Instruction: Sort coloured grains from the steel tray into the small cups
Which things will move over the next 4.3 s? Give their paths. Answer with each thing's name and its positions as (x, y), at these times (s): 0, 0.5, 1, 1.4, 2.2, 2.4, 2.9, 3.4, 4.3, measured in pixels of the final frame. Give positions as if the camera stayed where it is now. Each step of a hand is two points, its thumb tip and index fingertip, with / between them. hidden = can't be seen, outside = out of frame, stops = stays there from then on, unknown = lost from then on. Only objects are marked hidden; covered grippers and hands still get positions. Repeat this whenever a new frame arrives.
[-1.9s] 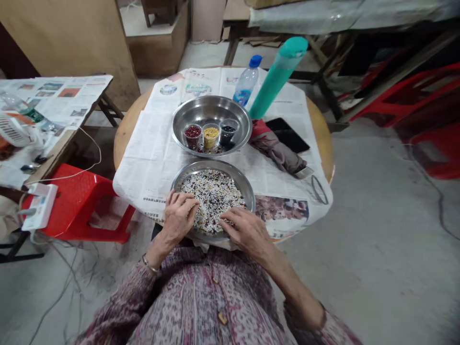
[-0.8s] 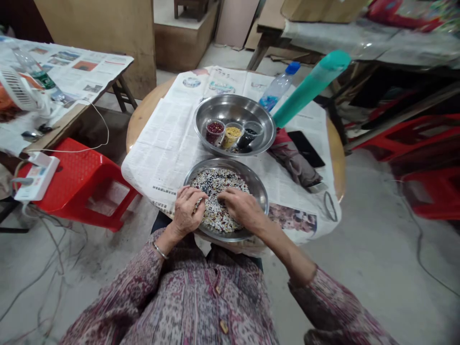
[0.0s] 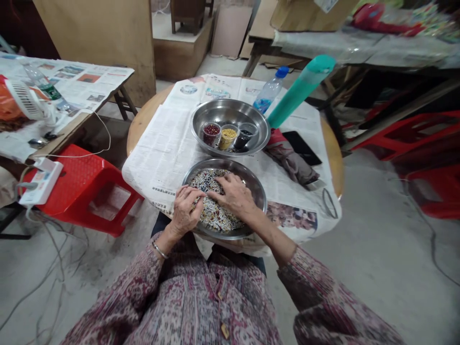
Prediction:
right hand: (211, 190)/(214, 181) (220, 221)/(218, 226) (214, 186)/(215, 176) (212, 208)/(208, 208) (212, 191)/(213, 182) (207, 206)/(201, 207) (225, 186)/(220, 183) (207, 215)/(201, 207) (231, 211)/(228, 217)

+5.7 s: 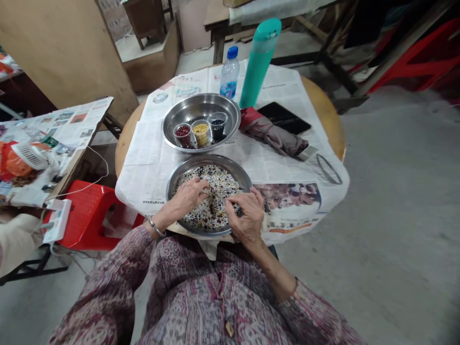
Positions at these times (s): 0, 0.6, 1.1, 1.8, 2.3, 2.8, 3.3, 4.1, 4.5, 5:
left hand: (207, 194)/(208, 190) (213, 188)/(219, 190) (210, 219)/(218, 207) (206, 198)/(212, 196) (219, 193)/(223, 192) (213, 224)/(215, 209) (202, 185)/(202, 177) (200, 187)/(205, 190) (203, 199)/(205, 198) (204, 196)/(208, 197)
right hand: (228, 201)/(226, 204) (230, 200)/(226, 201) (229, 200)/(225, 202) (233, 199)/(227, 198) (235, 199)/(229, 194) (229, 201)/(224, 203) (230, 201)/(224, 201) stops

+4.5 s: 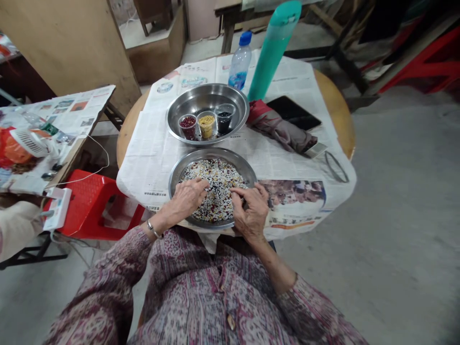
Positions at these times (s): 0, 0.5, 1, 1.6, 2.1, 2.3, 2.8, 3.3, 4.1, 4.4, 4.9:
pinch of red beans: hidden hidden hidden hidden hidden (228, 184) (186, 124) (182, 129) hidden hidden hidden
left hand: (205, 192)/(207, 191) (206, 189)/(211, 190) (209, 184)/(216, 184) (197, 194)/(200, 196) (194, 195)/(192, 205) (191, 198)/(188, 210) (190, 200)/(189, 210) (189, 199)/(189, 209) (191, 199)/(190, 209) (190, 200)/(190, 208) (189, 199)/(190, 201)
right hand: (234, 194)/(228, 192) (234, 193)/(228, 192) (234, 194)/(228, 192) (232, 195)/(227, 194) (226, 196)/(227, 197) (227, 185)/(229, 187) (186, 125)/(184, 126) (184, 128)/(183, 129) (191, 168)/(189, 170) (204, 212)/(204, 218) (185, 194)/(180, 186)

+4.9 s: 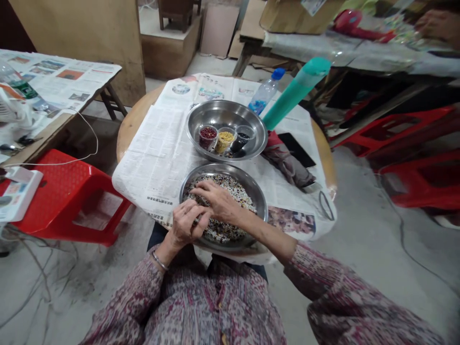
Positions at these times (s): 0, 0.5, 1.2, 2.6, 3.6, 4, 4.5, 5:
pinch of yellow beans: hidden hidden hidden hidden hidden hidden (220, 178) (223, 138)
left hand: (207, 213)/(207, 217) (208, 212)/(207, 217) (209, 211)/(207, 218) (208, 210)/(207, 218) (205, 210)/(207, 217) (202, 211)/(206, 214) (199, 209)/(208, 203) (201, 211)/(207, 205)
right hand: (194, 205)/(190, 196) (225, 195)/(224, 187) (228, 209)/(212, 206) (224, 199)/(218, 194) (213, 212)/(207, 214) (209, 221)/(204, 223) (223, 181)/(216, 183) (224, 138)/(221, 138)

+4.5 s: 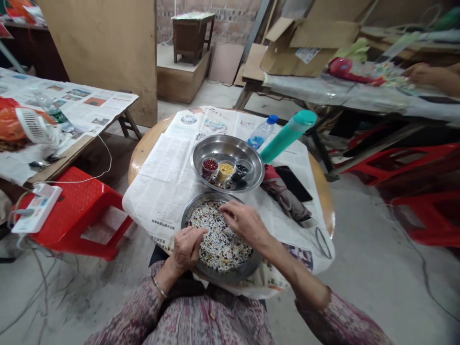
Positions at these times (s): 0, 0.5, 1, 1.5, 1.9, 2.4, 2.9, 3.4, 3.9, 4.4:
pinch of yellow beans: (221, 208) (226, 168) (225, 168) (227, 165) hidden hidden hidden hidden hidden hidden
left hand: (200, 238)/(209, 233) (201, 239)/(208, 234) (202, 239)/(208, 235) (202, 239)/(208, 235) (201, 236)/(207, 234) (206, 252)/(214, 221) (218, 227)/(226, 221) (217, 232)/(220, 222) (223, 252)/(229, 256) (236, 248)/(247, 222)
right hand: (223, 211)/(217, 212) (227, 169)/(224, 168) (226, 170)/(224, 170) (229, 165)/(225, 165) (209, 259)/(208, 262) (228, 244)/(232, 235) (229, 229)/(223, 221) (241, 242)/(233, 234) (246, 241)/(237, 232) (253, 245)/(247, 231)

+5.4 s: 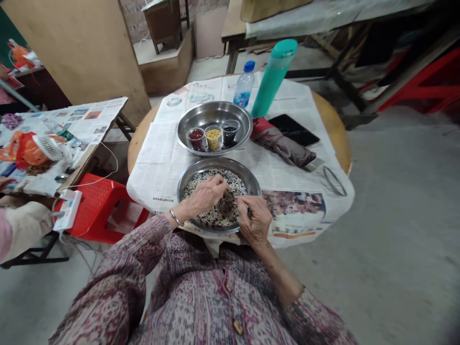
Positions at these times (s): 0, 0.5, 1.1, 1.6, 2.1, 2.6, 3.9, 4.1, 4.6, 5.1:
left hand: (223, 191)/(227, 191) (225, 209)/(229, 208) (222, 189)/(222, 172) (235, 208)/(245, 195) (220, 225)/(226, 196) (218, 210)/(220, 186) (209, 204)/(204, 204) (212, 202)/(219, 194) (202, 210)/(203, 213) (219, 188)/(219, 175)
right hand: (239, 201)/(234, 201) (244, 201)/(235, 199) (248, 197)/(238, 192) stops

